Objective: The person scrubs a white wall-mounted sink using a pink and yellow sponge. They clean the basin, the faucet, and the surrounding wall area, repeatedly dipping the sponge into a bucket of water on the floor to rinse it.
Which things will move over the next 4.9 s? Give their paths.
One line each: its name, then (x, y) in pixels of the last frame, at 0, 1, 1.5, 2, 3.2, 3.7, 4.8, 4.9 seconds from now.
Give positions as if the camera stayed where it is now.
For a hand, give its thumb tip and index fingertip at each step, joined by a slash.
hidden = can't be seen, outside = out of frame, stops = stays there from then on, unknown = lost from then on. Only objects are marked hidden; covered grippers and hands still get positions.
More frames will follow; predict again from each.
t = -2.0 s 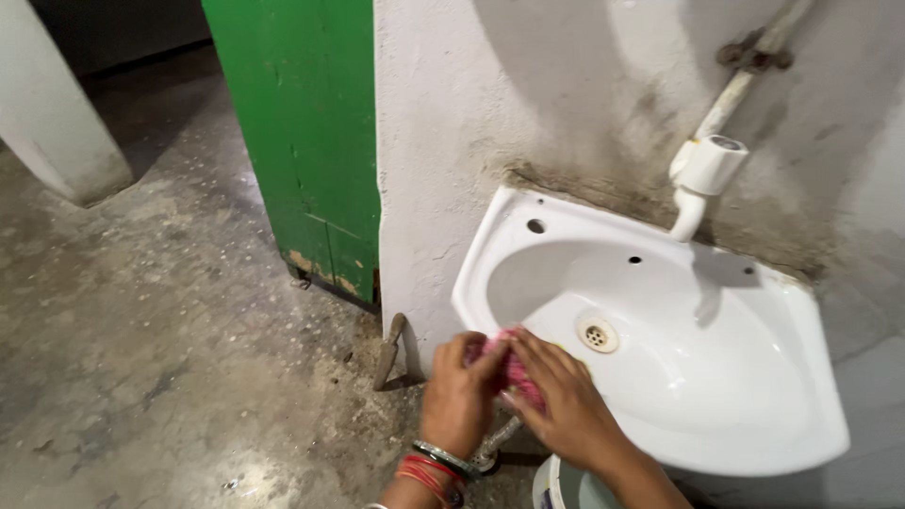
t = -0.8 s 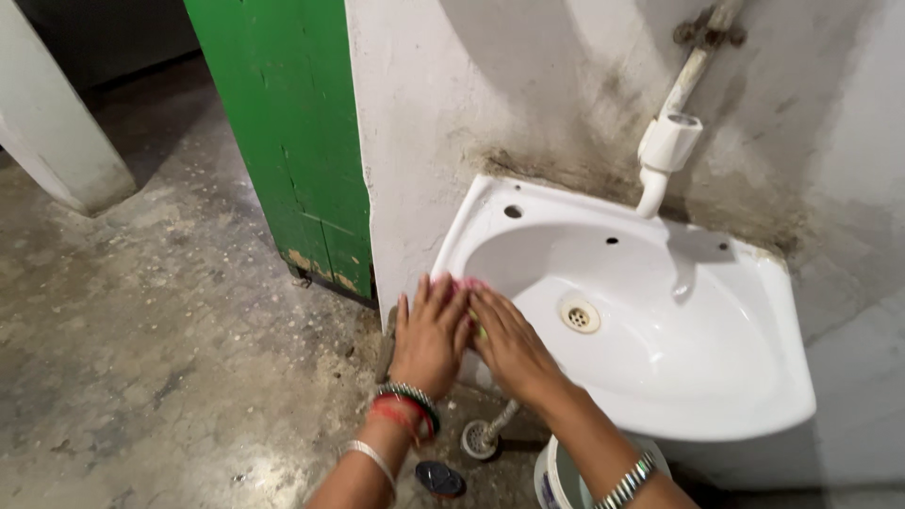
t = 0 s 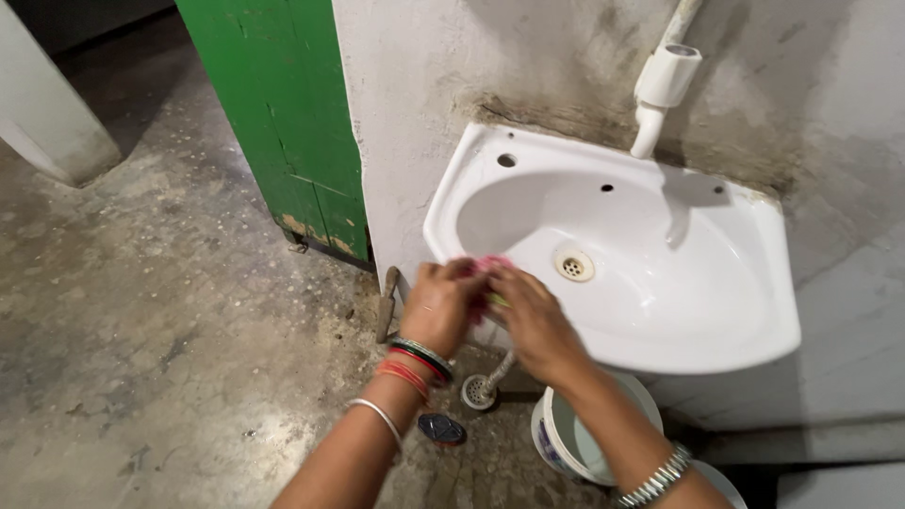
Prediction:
pink and yellow scrubbing sponge: (491, 283) (566, 339) (579, 337) (704, 342) (538, 307) (461, 258) (455, 185) (465, 167)
left hand: (477, 299)/(487, 272) (557, 353)/(550, 322) (581, 365)/(565, 315) (691, 378)/(683, 335) (524, 325)/(523, 315) (440, 262)/(456, 247) (439, 204)/(451, 195) (447, 178)/(458, 171)
right hand: (496, 302)/(492, 272) (583, 353)/(565, 325) (599, 360)/(579, 329) (723, 354)/(704, 330) (568, 354)/(542, 321) (472, 291)/(464, 272) (477, 224)/(467, 209) (482, 194)/(475, 178)

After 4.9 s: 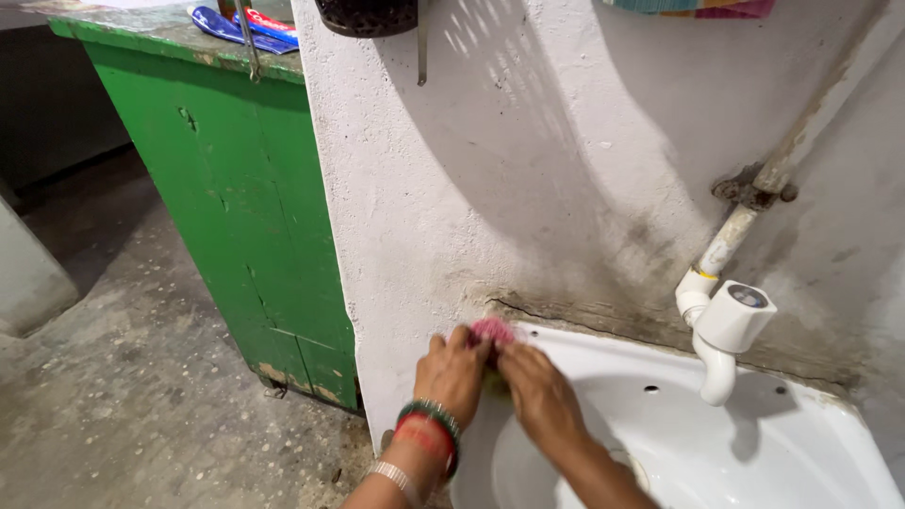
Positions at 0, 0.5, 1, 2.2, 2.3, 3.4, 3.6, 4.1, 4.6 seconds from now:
pink and yellow scrubbing sponge: (492, 344) (500, 334) (470, 373) (487, 327) (485, 333) (486, 315) (481, 326) (468, 405) (482, 322)
left hand: (475, 362)/(485, 349) (487, 359)/(495, 336) (458, 389)/(456, 366) (479, 335)/(483, 309) (477, 343)/(482, 318) (482, 328)/(481, 303) (479, 338)/(478, 313) (461, 428)/(461, 393) (476, 334)/(476, 310)
right hand: (515, 373)/(504, 354) (526, 371)/(512, 349) (484, 386)/(461, 364) (498, 331)/(482, 308) (495, 337)/(480, 314) (522, 330)/(483, 301) (506, 337)/(477, 308) (494, 415)/(464, 386) (493, 325)/(479, 303)

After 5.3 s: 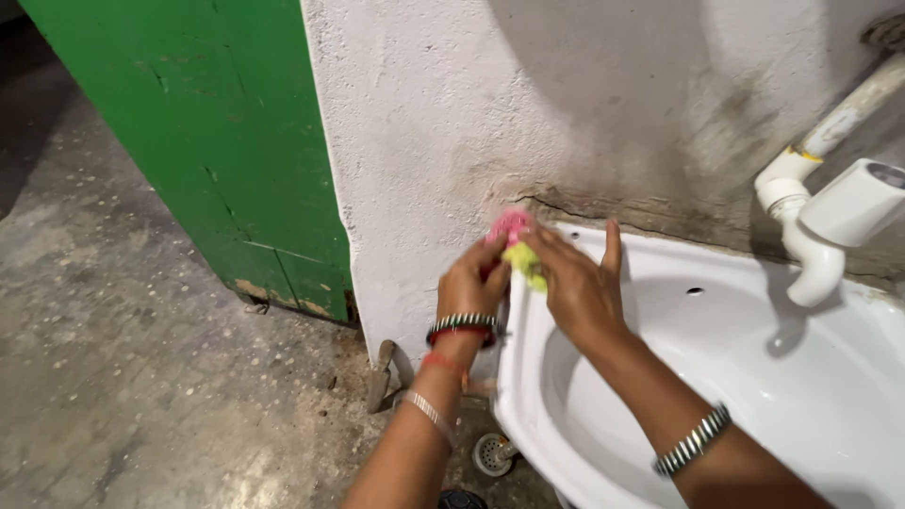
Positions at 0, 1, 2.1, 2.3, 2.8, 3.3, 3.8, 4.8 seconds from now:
pink and yellow scrubbing sponge: (518, 247) (522, 229) (514, 244) (498, 312) (516, 277) (514, 293) (524, 264) (534, 253)
left hand: (507, 265)/(503, 236) (508, 250)/(509, 223) (502, 257)/(498, 241) (488, 326)/(488, 303) (502, 295)/(498, 268) (502, 307)/(500, 256) (513, 287)/(513, 248) (532, 261)/(534, 251)
right hand: (547, 261)/(521, 233) (551, 248)/(533, 220) (546, 256)/(518, 228) (521, 338)/(493, 298) (529, 296)/(518, 261) (531, 311)/(525, 274) (544, 284)/(538, 246) (556, 277)/(546, 252)

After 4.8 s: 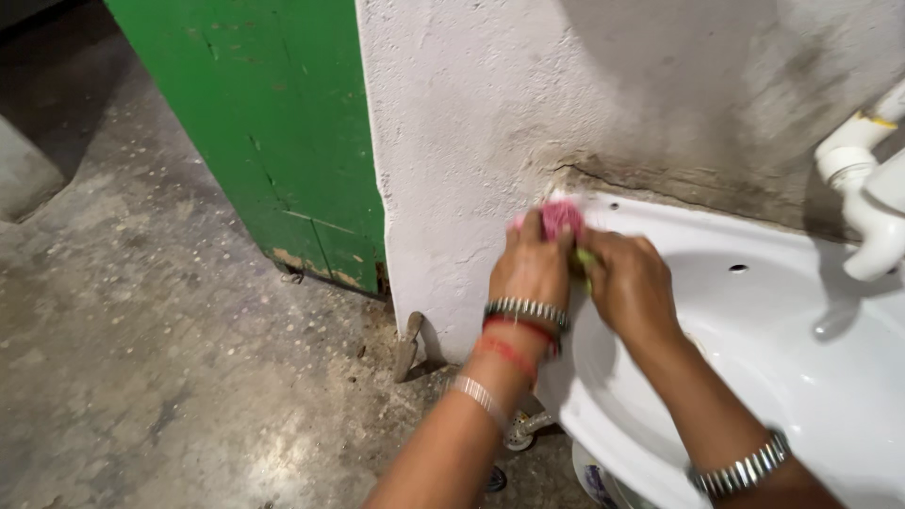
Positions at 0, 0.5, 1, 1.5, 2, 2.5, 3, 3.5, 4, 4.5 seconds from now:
pink and yellow scrubbing sponge: (567, 236) (553, 309) (567, 299) (610, 214) (688, 214) (647, 204) (618, 190) (708, 217) (613, 190) (836, 241)
left hand: (565, 244)/(568, 234) (534, 331)/(558, 306) (549, 335)/(570, 303) (597, 250)/(603, 236) (676, 253)/(682, 226) (629, 230)/(638, 219) (609, 224)/(601, 213) (717, 257)/(704, 240) (614, 240)/(605, 200) (822, 242)/(817, 222)
right hand: (590, 261)/(580, 235) (575, 345)/(562, 327) (591, 345)/(576, 325) (656, 256)/(630, 226) (724, 249)/(699, 221) (683, 237)/(659, 214) (649, 223)/(621, 205) (707, 243)/(700, 216) (640, 226)/(623, 206) (853, 280)/(837, 255)

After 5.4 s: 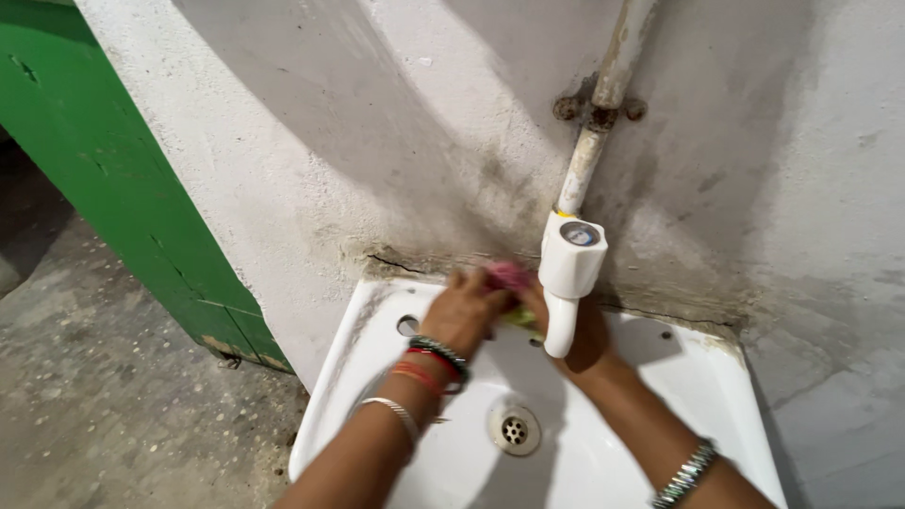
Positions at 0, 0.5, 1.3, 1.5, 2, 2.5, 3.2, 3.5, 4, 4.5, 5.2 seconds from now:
pink and yellow scrubbing sponge: (512, 290) (585, 340) (526, 291) (629, 312) (506, 295) (524, 299) (469, 307) (528, 312) (503, 309) (604, 340) (458, 314)
left hand: (486, 326)/(511, 300) (538, 320)/(558, 306) (508, 316)/(516, 308) (619, 321)/(623, 309) (476, 326)/(498, 306) (511, 321)/(530, 304) (470, 347)/(459, 319) (523, 365)/(531, 337) (499, 356)/(496, 329) (587, 349)/(588, 339) (450, 363)/(444, 335)
right hand: (545, 315)/(528, 288) (589, 331)/(577, 311) (559, 316)/(551, 288) (662, 337)/(643, 313) (523, 318)/(502, 294) (575, 324)/(562, 309) (494, 327)/(481, 311) (558, 352)/(555, 338) (534, 347)/(510, 309) (616, 373)/(618, 367) (479, 348)/(458, 310)

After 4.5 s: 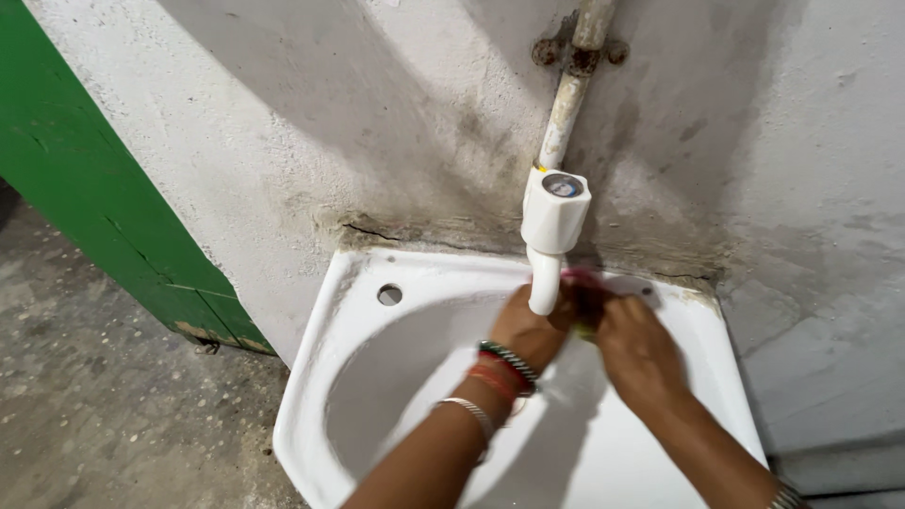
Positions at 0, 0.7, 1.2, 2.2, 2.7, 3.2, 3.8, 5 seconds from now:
pink and yellow scrubbing sponge: (584, 296) (435, 279) (596, 298) (575, 290) (481, 276) (526, 282) (684, 347) (529, 508)
left hand: (568, 306)/(569, 296) (429, 328)/(421, 300) (582, 320)/(591, 300) (562, 307)/(571, 290) (468, 317)/(465, 292) (523, 321)/(528, 299) (651, 352)/(664, 330) (532, 506)/(513, 490)
right hand: (597, 327)/(598, 322) (459, 312)/(434, 274) (599, 336)/(600, 315) (573, 327)/(574, 305) (497, 308)/(489, 273) (567, 310)/(552, 271) (701, 350)/(679, 315) outside

